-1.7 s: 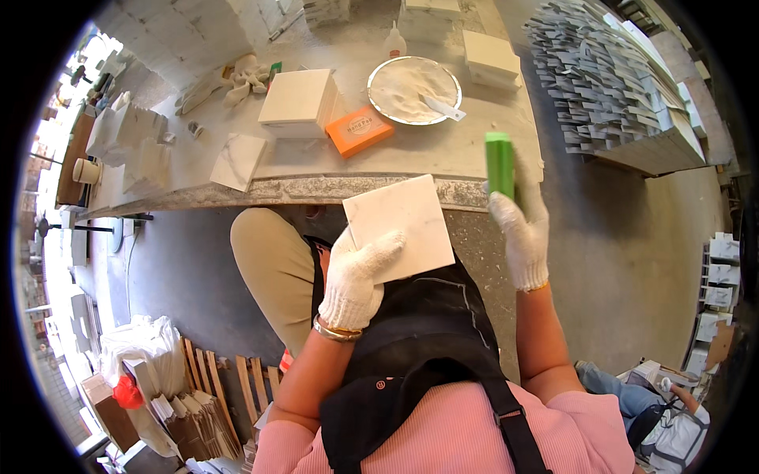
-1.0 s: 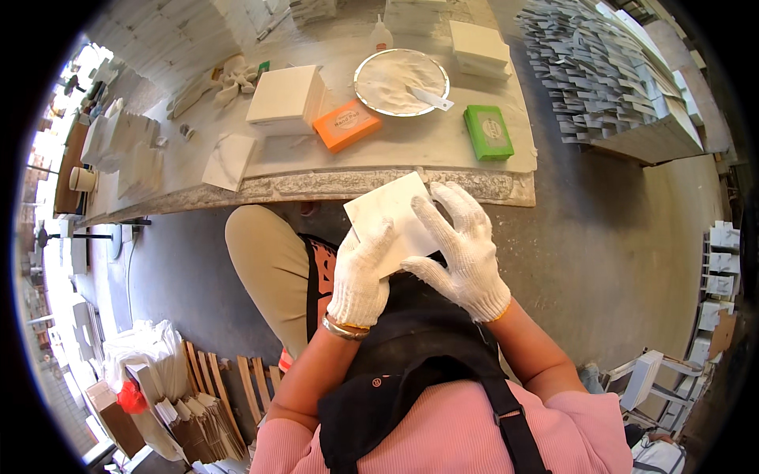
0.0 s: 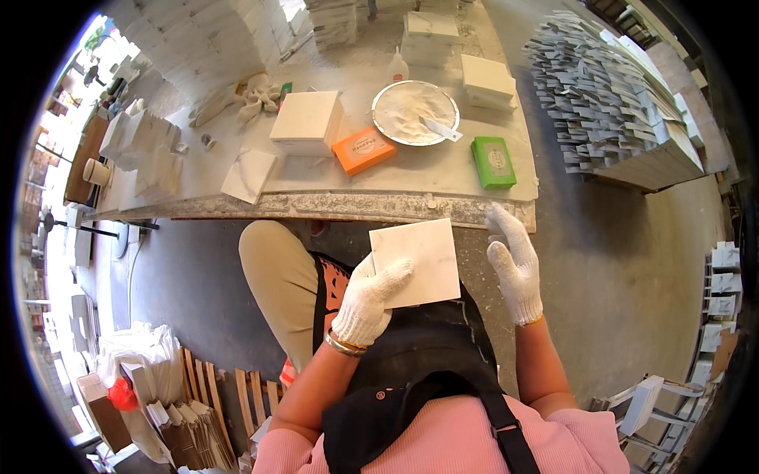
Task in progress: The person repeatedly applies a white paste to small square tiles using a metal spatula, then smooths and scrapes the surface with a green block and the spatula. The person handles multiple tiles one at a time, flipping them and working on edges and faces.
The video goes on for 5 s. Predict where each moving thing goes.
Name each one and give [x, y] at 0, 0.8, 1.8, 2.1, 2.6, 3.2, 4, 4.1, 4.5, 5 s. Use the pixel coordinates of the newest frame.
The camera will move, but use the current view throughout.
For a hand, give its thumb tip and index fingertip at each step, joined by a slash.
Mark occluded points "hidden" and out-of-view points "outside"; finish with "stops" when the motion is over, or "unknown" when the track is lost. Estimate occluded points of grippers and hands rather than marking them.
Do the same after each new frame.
white square marble tile: [415, 263] [430, 268] [412, 257] [405, 234] [401, 190] [406, 171] stops
flat metal spatula blade: [441, 129] [441, 129] [441, 129] [441, 129] [441, 129] [446, 115] [445, 116] [445, 115] [443, 114] [440, 126]
left hand: [405, 264]/[411, 241] [368, 237]/[424, 239] [403, 260]/[416, 239] [404, 243]/[406, 217] [395, 189]/[395, 175] [403, 172]/[400, 161] stops
right hand: [488, 244]/[494, 209] [456, 250]/[441, 244] [435, 244]/[425, 234] [436, 210]/[431, 202] [446, 143]/[454, 119] [469, 114]/[463, 112] [472, 117]/[461, 113] [472, 117]/[462, 113] [470, 117]/[462, 110] [461, 124]/[453, 122]

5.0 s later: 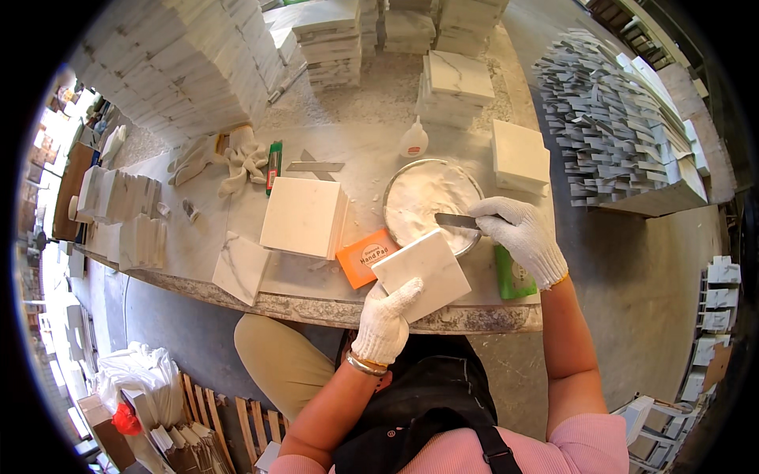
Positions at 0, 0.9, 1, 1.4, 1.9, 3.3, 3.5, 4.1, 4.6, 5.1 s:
flat metal spatula blade: [461, 222] [470, 222] [472, 222] [467, 233] [480, 217] [469, 220] stops
small white glue bottle: [414, 140] [414, 140] [414, 140] [414, 140] [414, 140] [486, 237] [484, 239] [483, 238] [483, 238] [474, 162]
right hand: [486, 222]/[477, 214] [501, 228]/[494, 216] [503, 229]/[496, 215] [498, 238]/[488, 228] [507, 222]/[498, 213] [497, 255]/[489, 228] [493, 255]/[484, 230] [492, 254]/[481, 227] [493, 254]/[484, 228] [476, 180]/[472, 160]

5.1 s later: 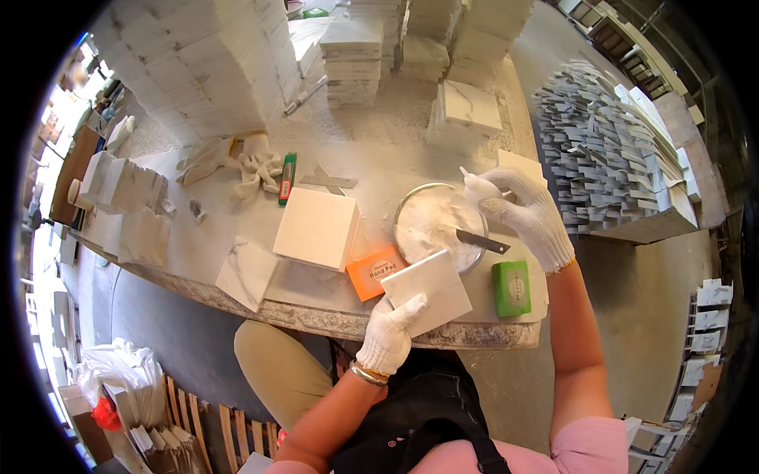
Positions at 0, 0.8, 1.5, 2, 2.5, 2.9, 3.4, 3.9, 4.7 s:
small white glue bottle: [480, 188] [420, 165] [420, 165] [420, 165] [420, 165] [420, 165] [420, 165] [420, 165] [426, 157]
right hand: [481, 205]/[478, 186] [468, 182]/[461, 164] [488, 242]/[480, 233] [496, 249]/[484, 239] [494, 257]/[485, 243] [496, 257]/[487, 242] [496, 255]/[487, 241] [506, 247]/[495, 241] [427, 172]/[430, 159]

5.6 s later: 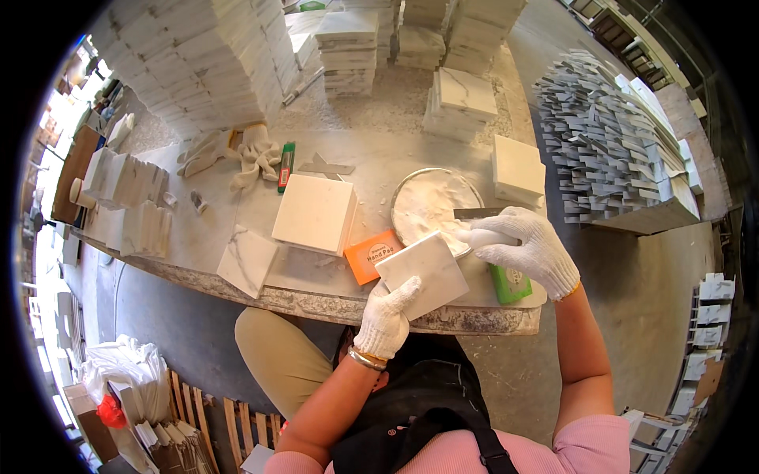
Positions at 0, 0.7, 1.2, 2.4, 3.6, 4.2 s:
white square marble tile: [422, 276] [423, 276] hidden [423, 278] [396, 257] [408, 232]
flat metal spatula blade: [478, 213] [478, 213] [478, 213] [478, 213] [473, 219] [526, 235]
small white glue bottle: [480, 237] [480, 237] [480, 238] [428, 149] [434, 151] [434, 151]
right hand: [484, 253]/[476, 230] [482, 251]/[476, 227] [481, 253]/[476, 227] [431, 161]/[434, 150] [475, 218]/[468, 213] [529, 251]/[527, 233]

